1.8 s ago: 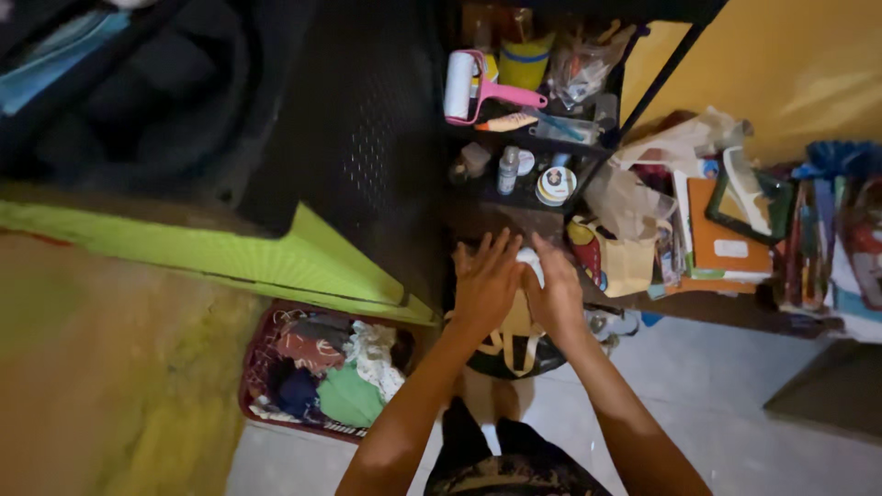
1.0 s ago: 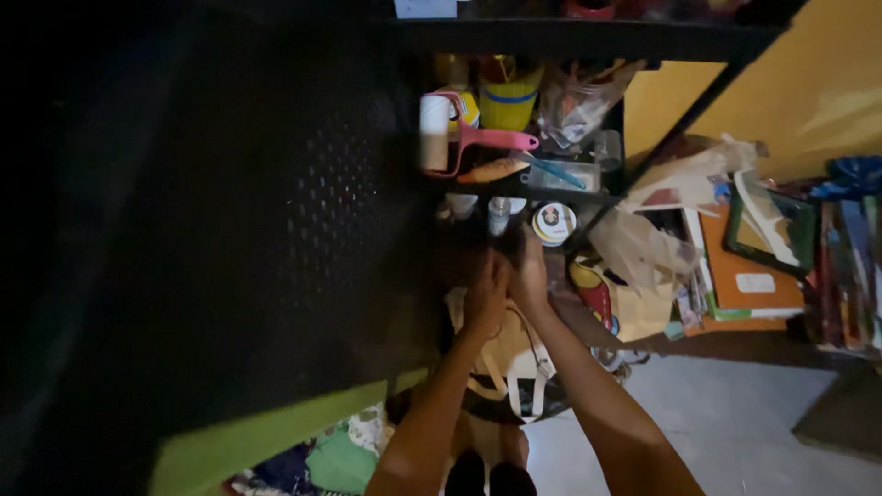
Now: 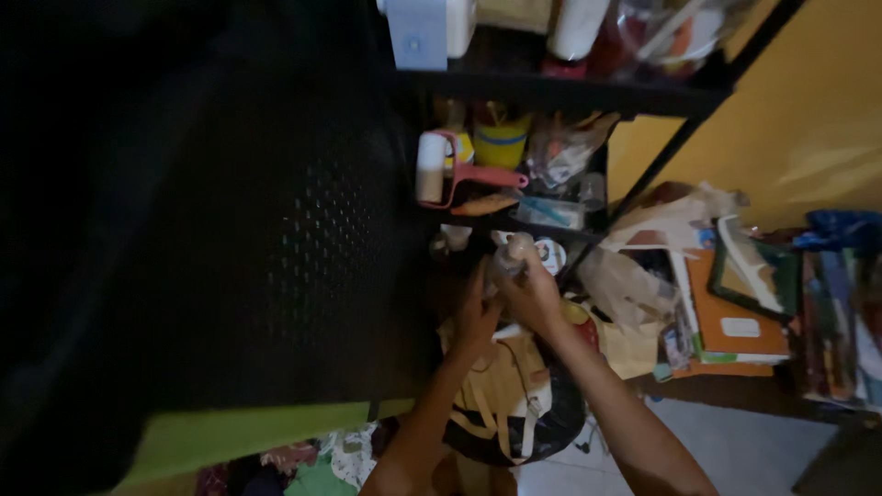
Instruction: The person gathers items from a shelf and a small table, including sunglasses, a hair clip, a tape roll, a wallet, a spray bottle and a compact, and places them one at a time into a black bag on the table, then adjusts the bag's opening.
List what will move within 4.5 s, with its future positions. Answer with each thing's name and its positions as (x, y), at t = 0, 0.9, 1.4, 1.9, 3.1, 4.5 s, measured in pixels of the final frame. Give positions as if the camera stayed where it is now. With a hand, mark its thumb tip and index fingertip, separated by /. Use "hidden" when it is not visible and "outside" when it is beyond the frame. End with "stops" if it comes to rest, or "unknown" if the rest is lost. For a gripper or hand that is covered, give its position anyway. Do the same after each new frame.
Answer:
blue spray bottle with clear cap: (506, 266) (655, 252) (482, 298) (464, 311) (482, 292) (583, 470)
round white compact with cartoon face: (549, 254) (549, 254) (549, 254) (549, 254) (540, 253) (674, 478)
left hand: (505, 292)/(487, 257) (640, 346)/(591, 254) (483, 285)/(463, 249) (460, 285)/(461, 277) (481, 276)/(474, 266) (641, 459)/(620, 382)
right hand: (499, 275)/(510, 240) (692, 273)/(628, 186) (495, 326)/(507, 259) (515, 296)/(517, 277) (527, 265)/(538, 242) (661, 471)/(700, 443)

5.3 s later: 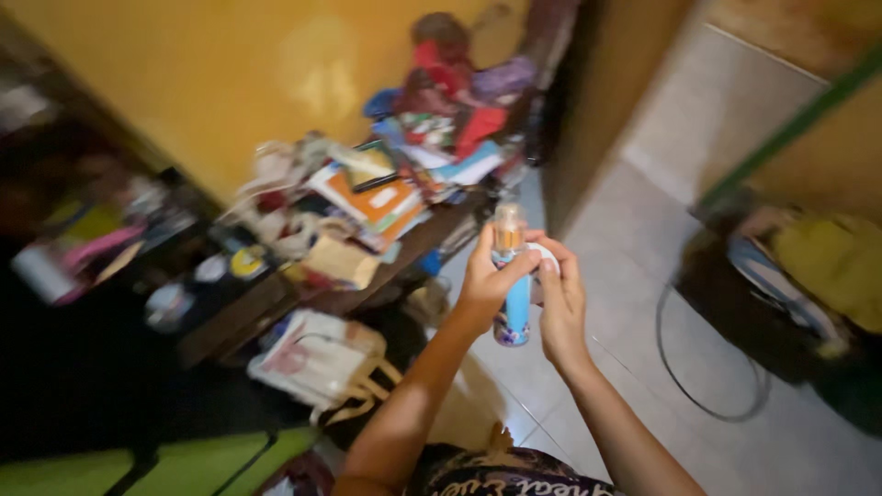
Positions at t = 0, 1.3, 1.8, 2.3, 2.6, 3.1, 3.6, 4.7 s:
blue spray bottle with clear cap: (511, 280) (867, 99) outside outside outside outside outside outside
round white compact with cartoon face: (542, 265) outside outside outside outside outside outside outside
left hand: (533, 255)/(523, 229) outside/(881, 93) outside outside outside outside outside outside
right hand: (550, 263)/(541, 245) (853, 116)/outside outside outside outside outside outside outside

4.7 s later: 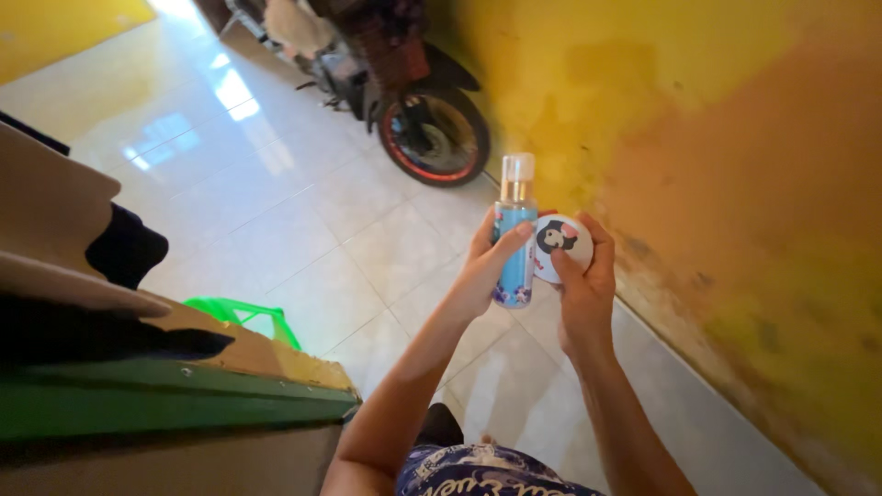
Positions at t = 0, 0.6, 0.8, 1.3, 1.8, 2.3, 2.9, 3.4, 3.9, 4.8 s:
blue spray bottle with clear cap: (515, 234) (386, 105) (346, 80) (263, 22) (146, 43) (15, 56) outside outside outside outside
round white compact with cartoon face: (561, 248) (411, 106) (369, 81) (270, 20) (130, 42) outside outside outside outside outside
left hand: (524, 226)/(529, 206) (384, 96)/(385, 87) (330, 67)/(341, 65) (233, 16)/(246, 12) (113, 39)/(107, 32) outside outside outside outside outside
right hand: (558, 251)/(580, 217) (407, 110)/(409, 88) (362, 82)/(363, 66) (262, 32)/(257, 10) (136, 46)/(132, 47) outside outside outside outside outside

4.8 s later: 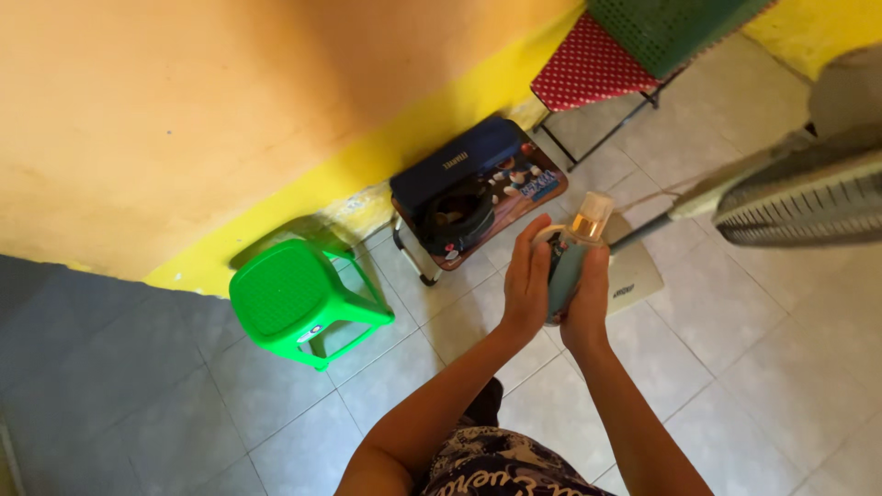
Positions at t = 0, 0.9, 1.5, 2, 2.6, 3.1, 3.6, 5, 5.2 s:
blue spray bottle with clear cap: (573, 262) (498, 134) (474, 176) (469, 197) (468, 228) (474, 226) (475, 231) (464, 214) (474, 227)
round white compact with cartoon face: (551, 245) (480, 140) (463, 179) (457, 205) hidden hidden hidden hidden hidden
left hand: (540, 247)/(545, 221) (455, 139)/(465, 133) (463, 209)/(463, 204) (471, 234)/(472, 227) (479, 246)/(480, 239) (467, 231)/(461, 218) (458, 213)/(457, 213) (491, 235)/(478, 226) (493, 242)/(483, 232)
right hand: (603, 250)/(574, 235) (484, 145)/(479, 120) (466, 188)/(461, 166) (471, 213)/(454, 196) (481, 230)/(458, 226) (480, 223)/(464, 219) (481, 226)/(477, 222) (480, 220)/(463, 210) (485, 221)/(469, 221)

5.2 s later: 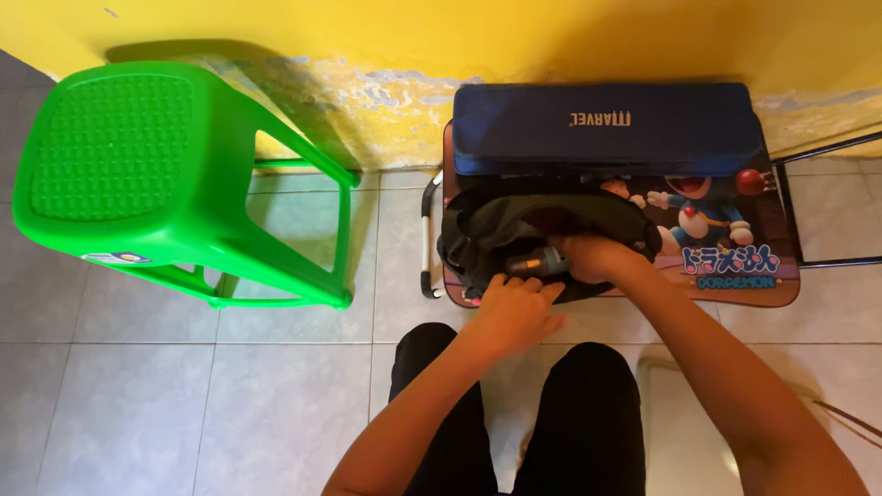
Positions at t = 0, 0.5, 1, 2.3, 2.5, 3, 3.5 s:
black fabric bag: (546, 240) (547, 238) (547, 234) (540, 193) stops
left hand: (564, 320)/(558, 285) (555, 298)/(553, 279) (545, 188)/(546, 190) (565, 179)/(560, 154) (578, 174)/(569, 147) (681, 94)/(650, 60) unknown
right hand: (575, 263)/(546, 243) (562, 256)/(560, 243) (562, 272)/(560, 226) (552, 193)/(544, 188) (566, 182)/(554, 179) (661, 95)/(632, 85) unknown

